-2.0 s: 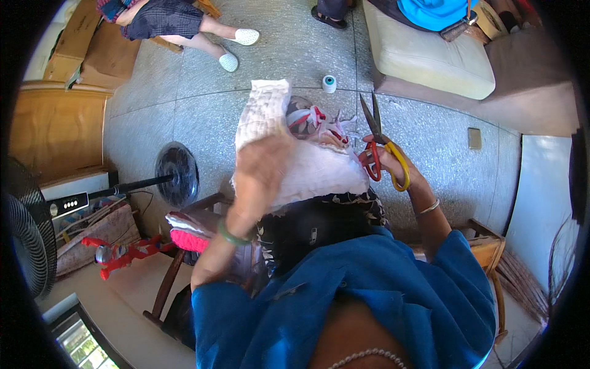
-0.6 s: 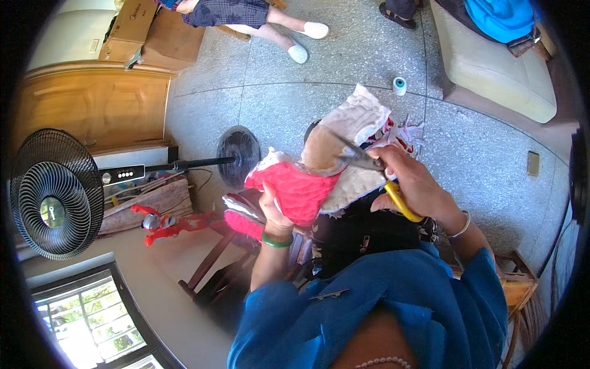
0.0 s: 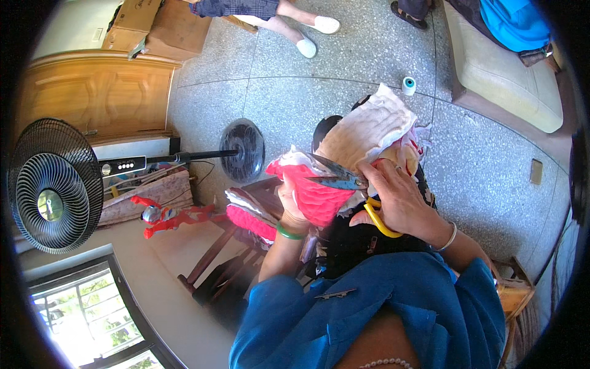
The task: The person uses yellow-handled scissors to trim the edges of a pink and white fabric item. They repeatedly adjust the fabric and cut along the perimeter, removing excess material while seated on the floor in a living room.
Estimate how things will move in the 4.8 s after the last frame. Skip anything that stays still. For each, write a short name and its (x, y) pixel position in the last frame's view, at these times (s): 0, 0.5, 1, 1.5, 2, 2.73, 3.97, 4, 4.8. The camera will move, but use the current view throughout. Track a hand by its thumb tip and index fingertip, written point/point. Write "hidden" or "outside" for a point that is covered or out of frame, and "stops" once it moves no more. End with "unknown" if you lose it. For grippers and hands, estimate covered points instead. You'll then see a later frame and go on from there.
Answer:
yellow and red handled scissors: (360, 185) (362, 186) (371, 183) (374, 178) (413, 155) (419, 192) (417, 174) (420, 172) (431, 161)
pink and white quilted fabric piece: (324, 175) (332, 177) (341, 176) (345, 177) (350, 174) (347, 188) (356, 193) (355, 193) (363, 188)
left hand: (273, 177)/(301, 157) (301, 176)/(320, 158) (299, 175)/(328, 156) (311, 174)/(344, 158) (329, 185)/(338, 156) (335, 212)/(342, 177) (332, 186)/(336, 176) (330, 188)/(335, 178) (341, 192)/(337, 165)
right hand: (356, 223)/(364, 164) (357, 220)/(371, 178) (366, 220)/(379, 177) (366, 211)/(380, 173) (398, 178)/(400, 149) (422, 240)/(419, 173) (383, 192)/(395, 151) (385, 191)/(398, 151) (394, 182)/(409, 142)

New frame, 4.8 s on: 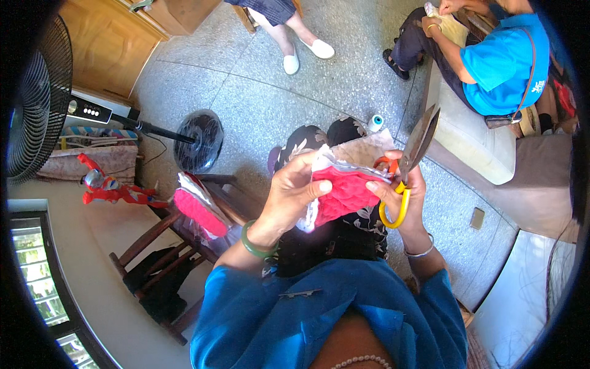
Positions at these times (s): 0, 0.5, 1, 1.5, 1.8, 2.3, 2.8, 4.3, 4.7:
yellow and red handled scissors: (402, 173) (381, 198) (372, 206) (374, 214) (392, 171) (431, 118) (408, 161) (375, 203) (376, 205)
pink and white quilted fabric piece: (343, 184) (337, 192) (336, 189) (335, 194) (344, 194) (352, 147) (310, 106) (297, 150) (295, 150)
left hand: (327, 181)/(328, 158) (322, 198)/(321, 177) (330, 206)/(326, 190) (326, 207)/(325, 196) (348, 184)/(347, 164) (309, 166)/(312, 152) (267, 34)/(263, 8) (284, 157)/(297, 139) (282, 159)/(287, 137)
right hand: (367, 187)/(386, 156) (376, 243)/(382, 185) (366, 253)/(372, 192) (368, 250)/(378, 204) (362, 198)/(377, 145) (395, 125)/(411, 89) (382, 171)/(393, 143) (364, 244)/(380, 191) (363, 247)/(383, 192)

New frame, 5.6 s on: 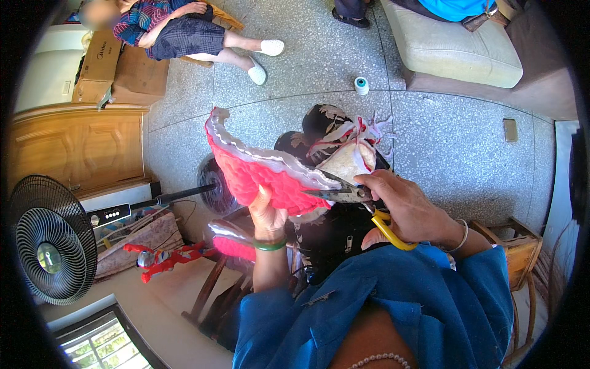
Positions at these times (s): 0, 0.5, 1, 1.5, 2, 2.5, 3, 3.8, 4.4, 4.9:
pink and white quilted fabric piece: (265, 173) (266, 175) (269, 177) (275, 181) (276, 181) (278, 182) (279, 178) (282, 173) (278, 162) (266, 168)
left hand: (260, 188)/(262, 163) (258, 193)/(261, 165) (265, 194)/(266, 165) (278, 200)/(273, 168) (282, 199)/(278, 167) (296, 205)/(293, 174) (298, 197)/(297, 173) (315, 210)/(314, 173) (278, 181)/(284, 158) (272, 195)/(275, 168)
right hand: (365, 244)/(364, 181) (367, 239)/(375, 194) (373, 242)/(373, 186) (361, 241)/(365, 185) (365, 236)/(369, 190) (357, 236)/(361, 183) (359, 233)/(366, 189) (355, 228)/(365, 188) (361, 226)/(373, 185) (362, 233)/(366, 173)

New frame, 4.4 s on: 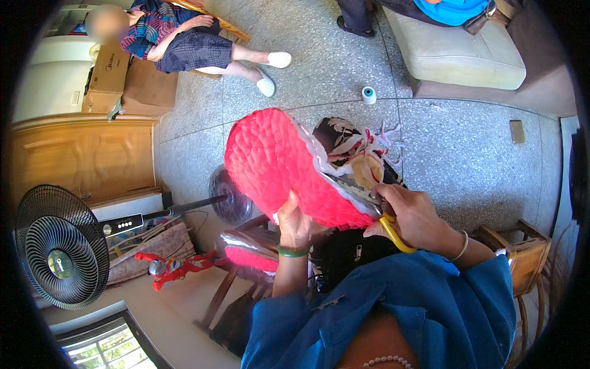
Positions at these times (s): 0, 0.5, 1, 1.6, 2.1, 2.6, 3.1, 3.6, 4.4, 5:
yellow and red handled scissors: (376, 202) (371, 202) (365, 200) (364, 213) (361, 206) (358, 207) (355, 212) (353, 210) (351, 215) (365, 173)
pink and white quilted fabric piece: (289, 175) (277, 181) (281, 183) (285, 185) (288, 185) (288, 187) (288, 191) (290, 191) (293, 194) (303, 198)
left hand: (289, 194)/(294, 171) (283, 207)/(286, 181) (291, 208)/(301, 187) (296, 210)/(302, 183) (302, 211)/(310, 188) (303, 213)/(304, 184) (307, 217)/(308, 184) (309, 219)/(314, 182) (309, 219)/(317, 184) (294, 201)/(297, 180)
right hand: (369, 237)/(381, 196) (370, 243)/(373, 186) (358, 241)/(366, 186) (356, 247)/(368, 203) (352, 244)/(363, 190) (351, 245)/(362, 195) (344, 246)/(357, 195) (345, 248)/(359, 200) (340, 253)/(354, 201) (350, 227)/(347, 164)

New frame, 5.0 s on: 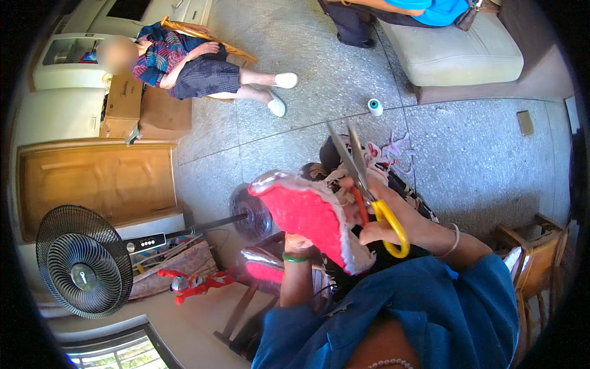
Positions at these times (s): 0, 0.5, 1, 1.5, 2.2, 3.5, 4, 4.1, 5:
yellow and red handled scissors: (362, 187) (394, 168) (367, 225) (350, 218) (350, 210) (363, 218) (367, 219) (365, 222) (382, 215)
left hand: (303, 218)/(305, 197) (280, 223)/(292, 191) (275, 225)/(283, 191) (285, 222)/(291, 195) (293, 217)/(294, 191) (289, 226)/(305, 198) (291, 223)/(302, 194) (287, 229)/(303, 198) (290, 224)/(302, 195)
right hand: (351, 238)/(345, 180) (359, 201)/(367, 152) (370, 260)/(361, 213) (346, 260)/(353, 196) (343, 252)/(355, 196) (362, 264)/(365, 207) (366, 260)/(371, 209) (365, 258)/(369, 206) (379, 250)/(385, 202)

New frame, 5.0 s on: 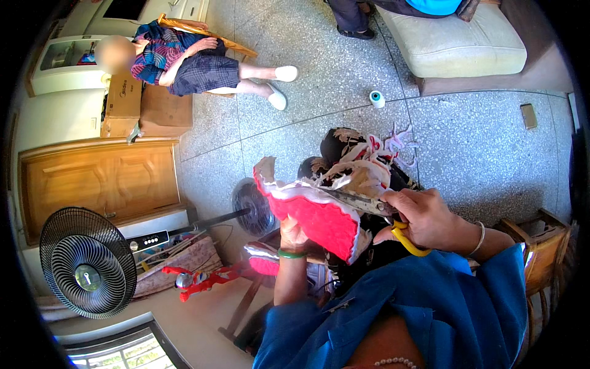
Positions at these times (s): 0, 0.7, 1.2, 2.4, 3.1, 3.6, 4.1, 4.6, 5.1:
yellow and red handled scissors: (384, 210) (387, 211) (407, 209) (410, 212) (402, 217) (402, 213) (398, 219) (396, 220) (393, 220)
pink and white quilted fabric piece: (313, 216) (317, 218) (308, 218) (309, 218) (311, 219) (312, 218) (315, 226) stops
left hand: (291, 219)/(303, 188) (298, 221)/(306, 188) (293, 232)/(293, 203) (306, 233)/(301, 207) (312, 239)/(309, 213) (297, 227)/(295, 200) (306, 233)/(302, 207) (311, 235)/(309, 207) (317, 238)/(312, 208)
right hand: (381, 246)/(387, 198) (382, 252)/(385, 200) (411, 253)/(406, 193) (415, 252)/(411, 194) (404, 256)/(405, 210) (408, 255)/(403, 196) (402, 258)/(406, 212) (402, 259)/(399, 201) (397, 258)/(401, 211)

